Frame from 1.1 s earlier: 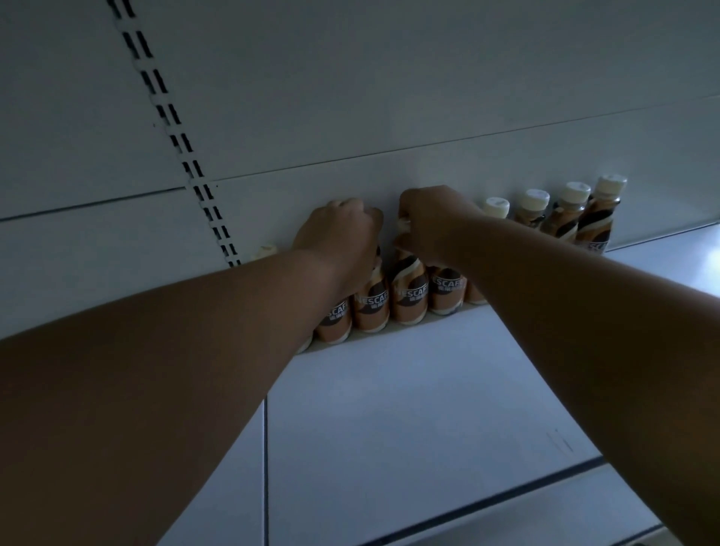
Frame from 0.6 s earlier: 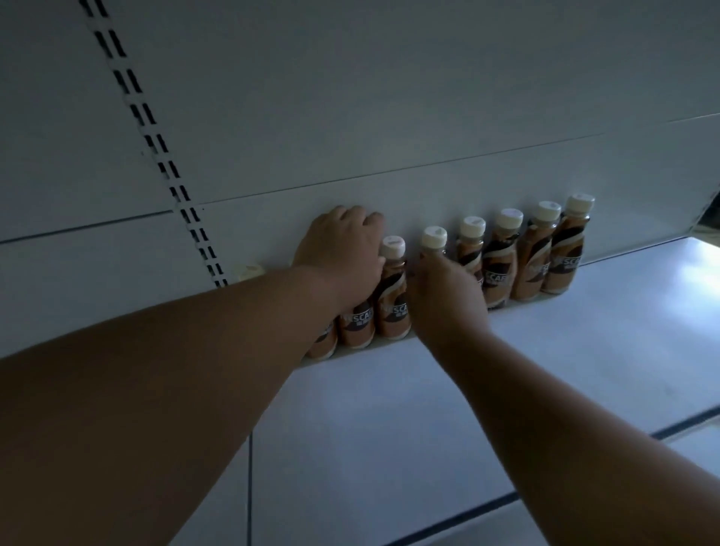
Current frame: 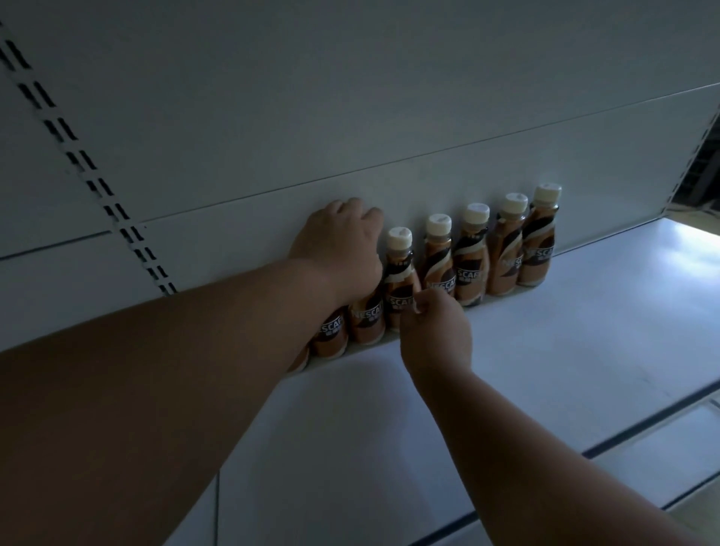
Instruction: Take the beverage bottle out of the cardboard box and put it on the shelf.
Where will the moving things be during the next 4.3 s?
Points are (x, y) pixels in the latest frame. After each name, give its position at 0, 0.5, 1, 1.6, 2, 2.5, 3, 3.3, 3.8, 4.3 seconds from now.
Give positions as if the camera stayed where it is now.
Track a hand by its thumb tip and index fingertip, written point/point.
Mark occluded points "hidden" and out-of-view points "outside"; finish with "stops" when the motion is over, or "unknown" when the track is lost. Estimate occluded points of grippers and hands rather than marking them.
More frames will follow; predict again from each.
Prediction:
Nescafe coffee bottle: (540, 236) (540, 236) (540, 236) (540, 236) (540, 236) (540, 236) (540, 236) (540, 236) (556, 234) (557, 233)
Nescafe coffee bottle: (472, 257) (472, 257) (472, 257) (483, 249) (480, 264) (484, 265) (483, 264) (492, 261) stops
Nescafe coffee bottle: (438, 266) (445, 263) (446, 267) (446, 267) (446, 275) (447, 279) (446, 278) (450, 284) stops
Nescafe coffee bottle: (399, 281) (404, 286) (404, 285) (414, 300) stops
left hand: (372, 249)/(373, 225) (405, 242)/(408, 230) (411, 237)/(401, 229) (441, 228)/(429, 207) (447, 228)/(446, 216) (458, 230)/(453, 214) (459, 230)/(452, 215) (487, 210)/(478, 192) (537, 196)/(522, 179) (521, 194)/(516, 190)
right hand: (415, 302)/(416, 303) (446, 268)/(451, 274) (408, 306)/(415, 308) (461, 272)/(466, 266) (462, 209)/(465, 191) (475, 212)/(469, 193) (475, 215)/(477, 195) (536, 190)/(535, 179) (548, 191)/(541, 172) (541, 196)/(539, 178)

